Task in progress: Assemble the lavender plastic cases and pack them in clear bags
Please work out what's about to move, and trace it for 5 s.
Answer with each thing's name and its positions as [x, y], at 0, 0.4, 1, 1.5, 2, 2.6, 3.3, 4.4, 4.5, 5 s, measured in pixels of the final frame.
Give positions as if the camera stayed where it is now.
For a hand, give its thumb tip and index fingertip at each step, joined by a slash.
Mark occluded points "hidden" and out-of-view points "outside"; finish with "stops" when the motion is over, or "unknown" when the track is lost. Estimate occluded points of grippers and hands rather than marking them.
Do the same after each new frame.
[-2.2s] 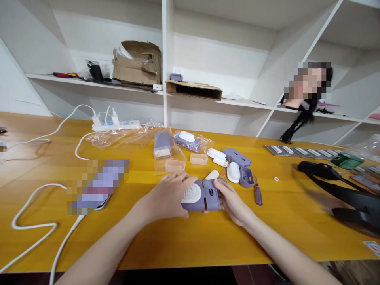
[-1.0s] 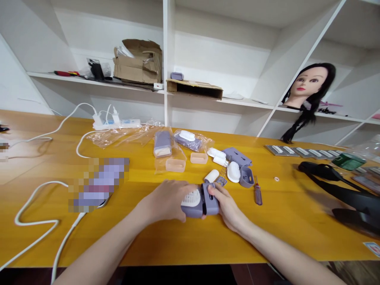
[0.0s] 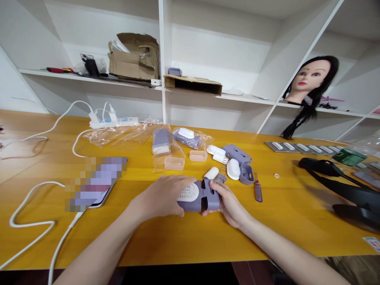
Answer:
lavender case body with white brush: [185, 195] [188, 195] [197, 170] [182, 166] [180, 166] [183, 168] [183, 172] [189, 178] [189, 178] [190, 173]
lavender end cap: [210, 196] [210, 195] [220, 185] [204, 195] [203, 192] [203, 193] [203, 197] [207, 199] [207, 198] [200, 199]
left hand: [181, 211]/[196, 182] [186, 214]/[200, 181] [211, 193]/[208, 185] [198, 180]/[194, 174] [197, 179]/[192, 173] [200, 182]/[196, 176] [200, 187]/[195, 181] [201, 199]/[203, 184] [202, 200]/[204, 184] [197, 195]/[200, 185]
right hand: [209, 181]/[206, 185] [203, 190]/[205, 185] [213, 180]/[214, 174] [210, 181]/[205, 185] [209, 181]/[206, 185] [209, 182]/[206, 185] [209, 184]/[208, 189] [212, 184]/[211, 191] [211, 185]/[210, 189] [204, 188]/[201, 181]

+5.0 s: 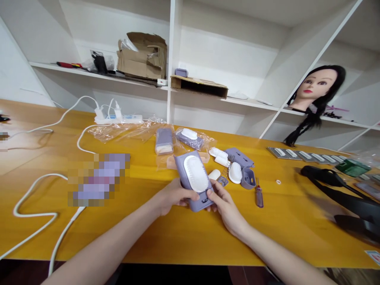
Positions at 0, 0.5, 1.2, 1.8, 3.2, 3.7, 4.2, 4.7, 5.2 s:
lavender case body with white brush: [194, 174] [203, 169] [224, 184] [209, 187] [210, 199] [213, 182] [214, 182] [215, 183] [211, 180]
lavender end cap: [202, 201] [202, 197] [194, 201] [182, 182] [181, 189] [181, 178] stops
left hand: [199, 197]/[202, 187] [208, 205]/[196, 160] [198, 205]/[206, 169] [177, 165]/[187, 166] [177, 174]/[189, 172] [177, 162]/[186, 154] [180, 176]/[189, 156] [182, 173]/[189, 155] [186, 180]/[189, 158]
right hand: [207, 190]/[203, 182] [209, 189]/[208, 173] [246, 185]/[234, 165] [212, 204]/[227, 173] [209, 213]/[231, 184] [216, 198]/[229, 169] [219, 200]/[233, 169] [220, 201]/[233, 169] [223, 199]/[225, 167]

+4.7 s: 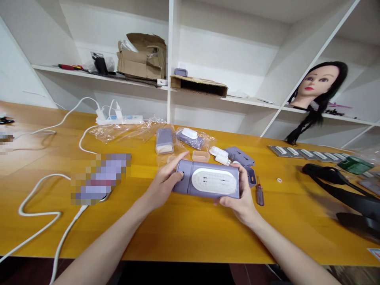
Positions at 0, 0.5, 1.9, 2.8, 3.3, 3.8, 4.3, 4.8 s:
lavender case body with white brush: [214, 181] [211, 178] [220, 190] [218, 195] [218, 196] [221, 185] [213, 187] [208, 192]
lavender end cap: [183, 177] [182, 176] [189, 191] [185, 194] [184, 196] [183, 182] [181, 178] [178, 183]
left hand: [182, 172]/[189, 154] [186, 178]/[188, 157] [204, 206]/[187, 171] [198, 202]/[186, 174] [198, 205]/[183, 176] [170, 161]/[187, 158] [182, 185]/[188, 157] [177, 163]/[189, 162]
right hand: [219, 199]/[232, 168] [222, 197]/[224, 165] [230, 181]/[233, 164] [226, 189]/[233, 175] [226, 192]/[233, 175] [226, 192]/[240, 171] [213, 212]/[229, 166] [215, 209]/[218, 175]

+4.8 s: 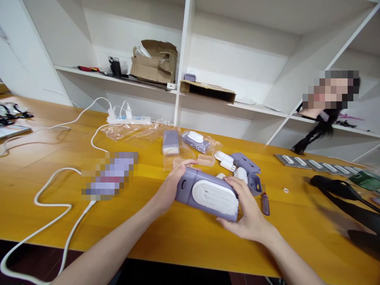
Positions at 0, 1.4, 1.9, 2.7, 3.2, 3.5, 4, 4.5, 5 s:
lavender case body with white brush: [214, 196] [209, 195] [210, 201] [189, 199] [188, 199] [184, 199] [183, 199] [193, 189] [193, 192]
lavender end cap: [185, 185] [182, 190] [187, 194] [171, 190] [163, 188] [160, 190] [155, 195] [165, 185] [166, 186]
white roller insert: [221, 176] [221, 176] [221, 176] [221, 176] [219, 180] [212, 179] [207, 182] [232, 180] [221, 189]
left hand: [185, 166]/[197, 165] [192, 173]/[198, 175] [200, 190]/[203, 165] [190, 215]/[205, 187] [191, 217]/[204, 186] [185, 218]/[199, 185] [194, 212]/[204, 180] [200, 205]/[208, 168] [200, 208]/[211, 171]
right hand: [220, 214]/[225, 180] [219, 216]/[236, 174] [219, 231]/[229, 177] [256, 169]/[251, 168] [216, 195]/[210, 179] [213, 196]/[211, 194] [212, 189]/[208, 173] [230, 183]/[228, 168] [217, 193]/[216, 174]

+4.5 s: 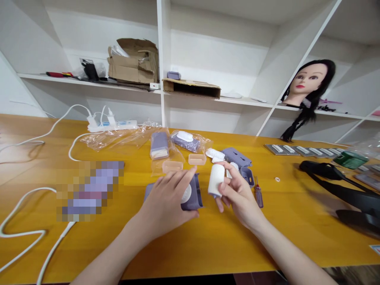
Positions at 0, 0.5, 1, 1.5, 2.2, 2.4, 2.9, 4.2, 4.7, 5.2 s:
lavender case body with white brush: [180, 194] [180, 197] [180, 198] [185, 199] [183, 200] [184, 200] [185, 202] [172, 202] [173, 202] [171, 196]
lavender end cap: [150, 193] [151, 195] [151, 195] [156, 194] [155, 196] [156, 196] [158, 193] hidden hidden hidden
white roller insert: [216, 180] [206, 191] [204, 196] [208, 198] [208, 198] [209, 198] [210, 206] [192, 199] [192, 199] [191, 189]
translucent pink cover: [172, 167] [172, 167] [172, 167] [172, 167] [172, 167] [172, 167] [172, 167] [172, 167] [173, 168] [196, 178]
left hand: [190, 208]/[195, 169] [191, 212]/[198, 172] [191, 214]/[199, 173] [199, 208]/[201, 178] [200, 205]/[202, 182] [201, 207]/[203, 184] [201, 210]/[205, 188] [179, 177]/[176, 178] [174, 221]/[182, 180] [167, 210]/[176, 180]
right hand: [217, 182]/[215, 166] [204, 195]/[203, 174] [203, 199]/[197, 177] [206, 207]/[204, 179] [206, 199]/[203, 177] [208, 199]/[204, 178] [207, 202]/[204, 176] [234, 178]/[227, 172] [188, 175]/[179, 171] [201, 184]/[203, 184]

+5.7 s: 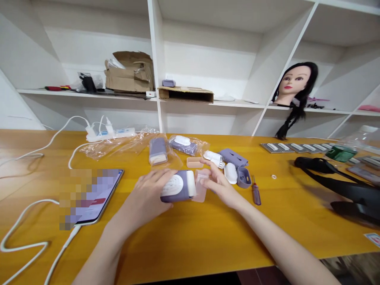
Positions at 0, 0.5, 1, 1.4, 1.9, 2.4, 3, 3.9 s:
lavender case body with white brush: [171, 187] [186, 193] [185, 194] [186, 199] [194, 199] [196, 202] [205, 206] [224, 194]
lavender end cap: hidden hidden hidden [179, 235] [195, 232] [198, 237] [212, 241] [229, 232]
white roller insert: [191, 184] [204, 189] [204, 190] [196, 168] [195, 165] [195, 167] [199, 167] [215, 157]
translucent pink cover: [201, 186] [207, 188] [206, 189] [196, 165] [193, 162] [194, 162] [199, 164] [217, 154]
clear plastic bag: hidden hidden hidden [134, 146] [134, 146] [138, 147] [144, 149] [158, 154]
left hand: [164, 197]/[177, 172] [182, 207]/[189, 179] [184, 208]/[189, 180] [196, 197]/[184, 182] [145, 148]/[146, 146] [148, 154]/[143, 152] [173, 150]/[172, 142] [162, 181]/[175, 162]
right hand: [202, 180]/[199, 162] [204, 174]/[198, 176] [202, 175]/[196, 172] [201, 182]/[192, 171] [204, 172]/[194, 176] [204, 173]/[191, 179] [210, 173]/[197, 180] [230, 161]/[212, 166]

